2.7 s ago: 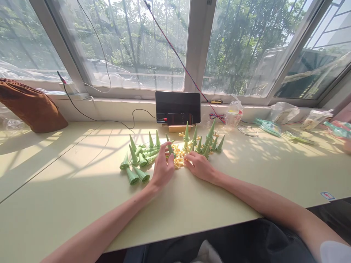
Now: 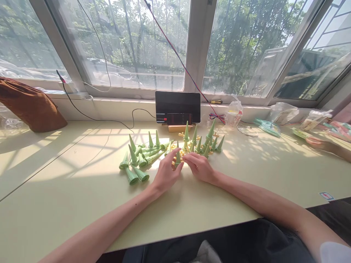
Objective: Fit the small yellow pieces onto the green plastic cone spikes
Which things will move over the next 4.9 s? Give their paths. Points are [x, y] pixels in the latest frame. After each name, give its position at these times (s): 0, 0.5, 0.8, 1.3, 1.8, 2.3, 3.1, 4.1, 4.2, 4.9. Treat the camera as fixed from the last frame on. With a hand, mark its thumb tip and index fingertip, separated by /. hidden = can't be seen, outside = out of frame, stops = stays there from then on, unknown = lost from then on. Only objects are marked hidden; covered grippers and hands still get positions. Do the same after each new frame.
green plastic cone spike: [178, 156] [179, 158] [179, 158] [180, 160] [181, 162] [179, 165] [179, 167] [179, 164] stops
left hand: [182, 163]/[183, 150] [183, 164]/[184, 152] [182, 165]/[184, 152] [184, 167]/[186, 155] [184, 168]/[187, 157] [185, 166]/[187, 160] [182, 158]/[184, 157] [184, 161]/[181, 159] stops
right hand: [187, 161]/[182, 161] [187, 163]/[183, 163] [187, 163]/[182, 162] [187, 165]/[184, 165] [188, 164]/[184, 164] [189, 162]/[185, 162] [191, 158]/[187, 155] [191, 155]/[191, 157] [191, 155]/[190, 157] [186, 160]/[186, 162]

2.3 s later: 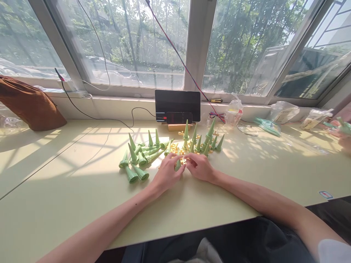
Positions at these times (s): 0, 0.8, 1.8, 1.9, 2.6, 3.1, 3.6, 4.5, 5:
green plastic cone spike: [178, 164] [179, 166] [178, 162] [178, 164] [179, 161] [178, 161] [182, 159] [180, 154] [181, 153]
left hand: [184, 165]/[186, 159] [181, 157]/[184, 156] [183, 160]/[181, 158] [184, 165]/[180, 160] [182, 164]/[180, 160] [182, 162]/[182, 158] [182, 156]/[179, 159] [184, 161]/[184, 156] [182, 159]/[183, 159]
right hand: [189, 161]/[184, 161] [190, 157]/[187, 154] [191, 154]/[191, 156] [191, 154]/[190, 156] [185, 159]/[186, 161] [185, 159]/[185, 161] [186, 158]/[186, 159] stops

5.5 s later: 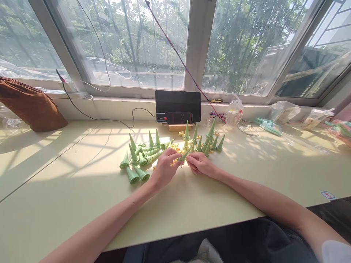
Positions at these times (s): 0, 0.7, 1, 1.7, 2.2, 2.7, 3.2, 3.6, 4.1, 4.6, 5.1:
green plastic cone spike: [184, 157] [181, 160] [182, 160] [183, 163] [184, 163] [186, 165] [185, 163] [183, 163] [183, 162] stops
left hand: [183, 161]/[184, 158] [184, 161]/[176, 169] [184, 162]/[177, 169] [187, 163]/[184, 171] [187, 164]/[184, 171] [186, 167]/[187, 171] [187, 165]/[184, 172] [188, 164]/[185, 170] [188, 167]/[184, 169] [184, 164]/[184, 169] [183, 163]/[184, 167]

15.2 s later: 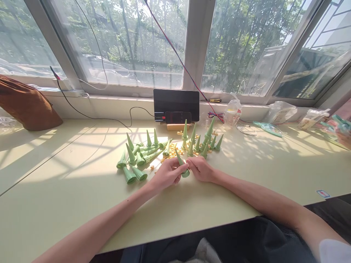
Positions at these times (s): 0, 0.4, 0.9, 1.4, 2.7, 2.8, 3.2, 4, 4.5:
left hand: [188, 165]/[185, 171] [188, 170]/[187, 174] [188, 169]/[186, 173] [188, 167]/[186, 171] [187, 168]/[182, 173] [187, 167]/[181, 173] stops

